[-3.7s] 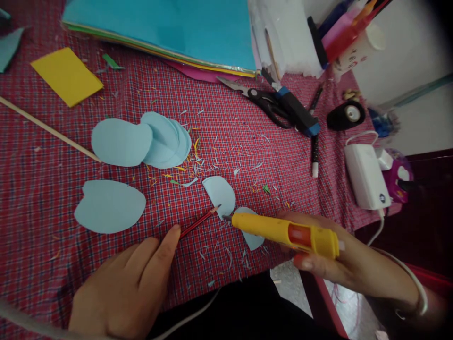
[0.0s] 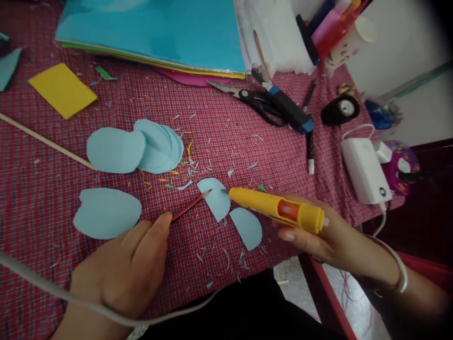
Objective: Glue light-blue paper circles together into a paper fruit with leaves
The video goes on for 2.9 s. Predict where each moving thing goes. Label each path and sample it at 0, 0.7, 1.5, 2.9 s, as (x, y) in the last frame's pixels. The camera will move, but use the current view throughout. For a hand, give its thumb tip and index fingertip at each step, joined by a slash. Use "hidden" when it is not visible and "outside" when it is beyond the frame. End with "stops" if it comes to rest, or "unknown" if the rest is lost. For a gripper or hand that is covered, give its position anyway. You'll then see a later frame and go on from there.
yellow hot glue gun: (279, 209) (270, 202) (289, 231) (269, 158)
red pencil: (187, 208) (188, 208) (187, 207) (167, 206)
folded light-blue paper circle: (215, 197) (215, 197) (215, 197) (177, 181)
folded light-blue paper circle: (247, 228) (247, 228) (247, 228) (238, 207)
left hand: (164, 233)/(169, 217) (159, 237)/(169, 217) (164, 233)/(170, 217) (147, 236)/(153, 214)
right hand: (273, 235)/(277, 226) (262, 228)/(260, 214) (284, 255)/(284, 241) (238, 204)/(248, 198)

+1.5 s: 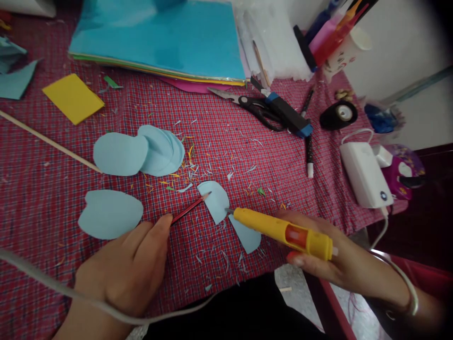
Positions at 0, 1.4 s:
yellow hot glue gun: (287, 233) (267, 161)
red pencil: (188, 209) (168, 208)
folded light-blue paper circle: (214, 199) (177, 183)
folded light-blue paper circle: (248, 236) (236, 210)
left hand: (165, 234)/(171, 219) (148, 237)/(154, 215)
right hand: (282, 257)/(282, 244) (237, 206)/(247, 200)

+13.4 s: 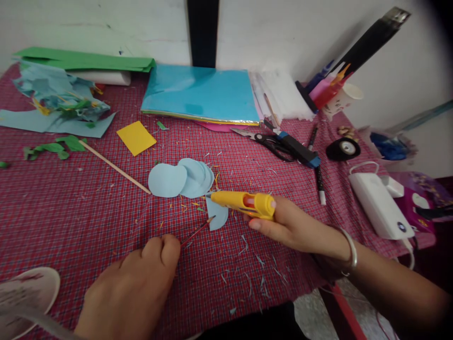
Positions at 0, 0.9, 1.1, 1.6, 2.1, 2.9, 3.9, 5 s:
yellow hot glue gun: (246, 203) (262, 209) (263, 207) (249, 203) (250, 210) (257, 224) (266, 243) (266, 214)
red pencil: (196, 232) (191, 226) (195, 224) (196, 223) (179, 206) (195, 206) stops
left hand: (151, 259)/(165, 254) (149, 255)/(162, 250) (155, 246)/(164, 244) (155, 245)/(166, 244) (131, 239)/(145, 243) (156, 230)/(164, 236) (156, 231)/(163, 235) (160, 224)/(163, 230)
right hand: (248, 224)/(243, 218) (265, 228)/(261, 227) (264, 226)/(260, 224) (251, 222)/(243, 216) (252, 229)/(248, 222) (259, 244)/(260, 238) (266, 263)/(268, 256) (264, 232)/(266, 230)

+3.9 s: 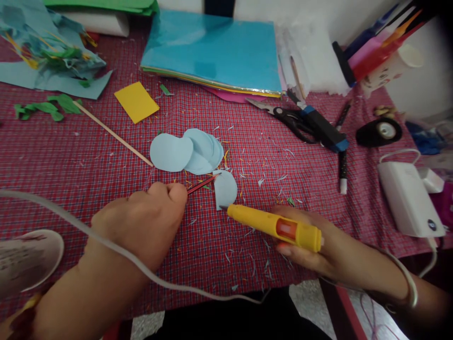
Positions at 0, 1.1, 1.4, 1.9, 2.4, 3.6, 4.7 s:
yellow hot glue gun: (277, 227) (279, 197) (276, 208) (308, 204) (300, 185) (311, 187) (311, 187)
red pencil: (200, 184) (199, 185) (199, 185) (197, 185) (192, 201) hidden (198, 215)
folded light-blue paper circle: (225, 190) (225, 190) (225, 190) (225, 190) (225, 190) (225, 190) (267, 259)
light-blue notched paper circle: hidden hidden hidden hidden (173, 250) hidden (179, 304)
left hand: (158, 205)/(165, 210) (161, 198)/(165, 205) (158, 202)/(168, 208) (157, 201)/(167, 206) (183, 221)/(185, 229) unknown
right hand: (275, 247)/(276, 240) (276, 216)/(278, 214) (275, 226)/(277, 225) (296, 224)/(291, 207) (306, 200)/(304, 180) (226, 221)/(212, 222) (281, 240)/(274, 229)

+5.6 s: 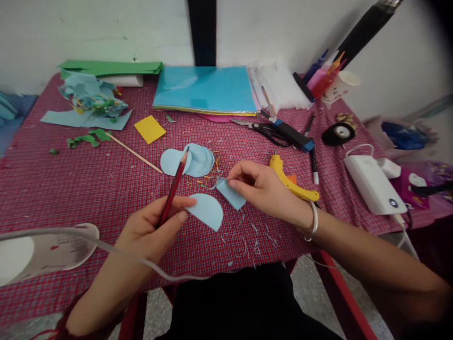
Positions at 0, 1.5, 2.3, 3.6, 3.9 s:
red pencil: (173, 190) (182, 161) (185, 165) (203, 186) (197, 232)
folded light-blue paper circle: (231, 194) (222, 203) (219, 202) stops
left hand: (189, 214)/(189, 204) (186, 174)/(185, 186) (190, 178)/(192, 187) (190, 195)/(178, 215) (183, 244)/(180, 254)
right hand: (231, 183)/(229, 184) (225, 194)/(218, 199) (221, 194)/(214, 202) stops

